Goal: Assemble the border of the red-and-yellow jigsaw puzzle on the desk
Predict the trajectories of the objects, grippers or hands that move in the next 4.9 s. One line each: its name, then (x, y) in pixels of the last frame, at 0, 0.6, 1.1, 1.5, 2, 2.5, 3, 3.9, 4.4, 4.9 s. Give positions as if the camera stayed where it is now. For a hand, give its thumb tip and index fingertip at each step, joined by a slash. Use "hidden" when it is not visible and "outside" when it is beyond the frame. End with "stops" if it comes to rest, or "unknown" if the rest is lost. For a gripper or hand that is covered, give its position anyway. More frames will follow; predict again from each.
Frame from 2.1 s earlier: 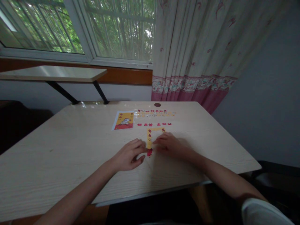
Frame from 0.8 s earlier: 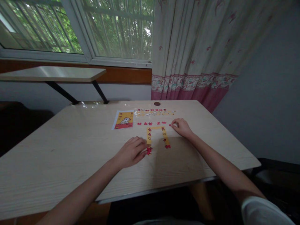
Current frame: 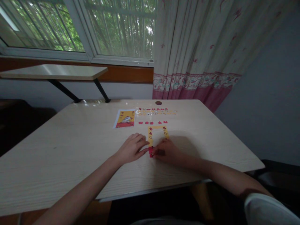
red edge puzzle piece: (152, 122) (152, 122) (152, 122) (152, 122) (152, 122) (152, 122) (152, 122) (170, 132) (166, 138) (165, 136)
left hand: (147, 150)/(150, 145) (147, 150)/(150, 145) (149, 150)/(150, 142) (151, 156)/(152, 139) (151, 157)/(153, 140) (150, 157)/(153, 140) (150, 154)/(152, 139) (148, 147)/(151, 145) (164, 141)/(164, 142) (162, 136)/(162, 138)
right hand: (154, 157)/(154, 155) (154, 157)/(154, 157) (167, 138)/(164, 133) (167, 141)/(164, 127) (168, 141)/(164, 127) (168, 142)/(164, 127) (163, 126)/(162, 125) (170, 134)/(170, 132) (167, 139)/(165, 133) (168, 137)/(167, 132)

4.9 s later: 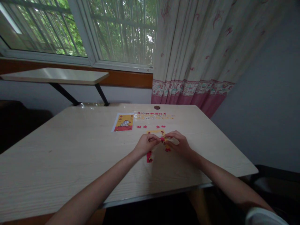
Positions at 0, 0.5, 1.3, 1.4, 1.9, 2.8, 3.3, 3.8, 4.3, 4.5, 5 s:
red edge puzzle piece: (163, 140) (166, 142) (168, 151) stops
red corner puzzle piece: (139, 127) (139, 127) (139, 127) (139, 127) (139, 127) (139, 127) (139, 127) (140, 127) (168, 136) (172, 151) (170, 158)
left hand: (160, 141)/(161, 143) (155, 140)/(156, 138) (145, 137)/(145, 134) (145, 138)/(146, 134) (146, 140)/(147, 137) (149, 147)/(150, 136) (149, 146)/(150, 137) (149, 146)/(150, 138) (150, 150)/(150, 137) (150, 149)/(150, 136) (160, 165)/(163, 155)
right hand: (166, 142)/(165, 137) (168, 145)/(167, 141) (172, 154)/(168, 150) (171, 155)/(168, 151) (172, 156)/(168, 153) (164, 128)/(163, 125) (150, 125)/(149, 124) (143, 126)/(141, 126) (169, 137)/(169, 136) (174, 151)/(173, 149) (171, 159)/(170, 157)

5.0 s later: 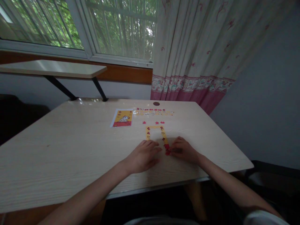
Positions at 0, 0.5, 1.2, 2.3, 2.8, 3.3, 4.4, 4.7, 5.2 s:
red edge puzzle piece: (144, 122) (144, 122) (144, 122) (144, 122) (144, 122) (144, 122) (144, 123) (145, 124) (154, 127)
left hand: (158, 160)/(162, 151) (162, 163)/(166, 155) (156, 155)/(161, 144) (148, 150)/(149, 132) unknown
right hand: (169, 154)/(168, 152) (171, 154)/(170, 152) (171, 151)/(170, 149) (165, 152)/(160, 129) unknown

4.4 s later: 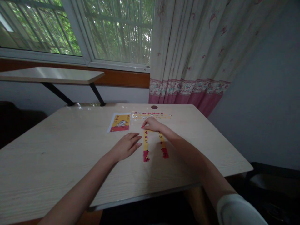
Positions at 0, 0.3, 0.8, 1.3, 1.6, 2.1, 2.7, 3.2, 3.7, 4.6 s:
red edge puzzle piece: (142, 127) (144, 128) (152, 131) (151, 145) (150, 143) (154, 146) (150, 159) stops
left hand: (141, 144)/(142, 138) (141, 144)/(141, 138) (142, 143)/(143, 139) (150, 147)/(151, 148) (149, 144)/(149, 146) (144, 152)/(146, 137) (144, 158)/(147, 139) stops
right hand: (144, 128)/(143, 127) (144, 129)/(143, 126) (152, 131)/(152, 131) (153, 145)/(154, 144) (153, 146)/(153, 143) (156, 149)/(156, 147) (154, 162)/(154, 159) (152, 162)/(151, 160) (153, 161)/(152, 160) (162, 127)/(162, 126)

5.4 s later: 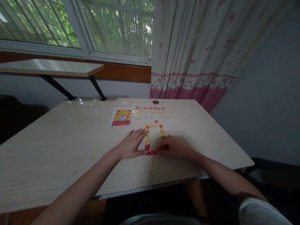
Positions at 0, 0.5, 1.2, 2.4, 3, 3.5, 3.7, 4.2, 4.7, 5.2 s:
red edge puzzle piece: (156, 121) (156, 121) (156, 121) (156, 121) (157, 121) (164, 141) (162, 150) stops
right hand: (159, 153)/(158, 152) (158, 154)/(159, 154) (160, 149)/(159, 150) (166, 138)/(163, 127) (156, 122)/(155, 121) (165, 140)/(165, 141) (163, 151)/(163, 151) (163, 150)/(163, 150) (166, 144)/(165, 144) (163, 149)/(160, 132)

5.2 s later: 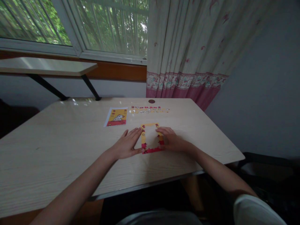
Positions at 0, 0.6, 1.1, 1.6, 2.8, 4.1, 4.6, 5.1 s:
right hand: (160, 148)/(156, 131) (162, 144)/(157, 124) (161, 143)/(157, 123) unknown

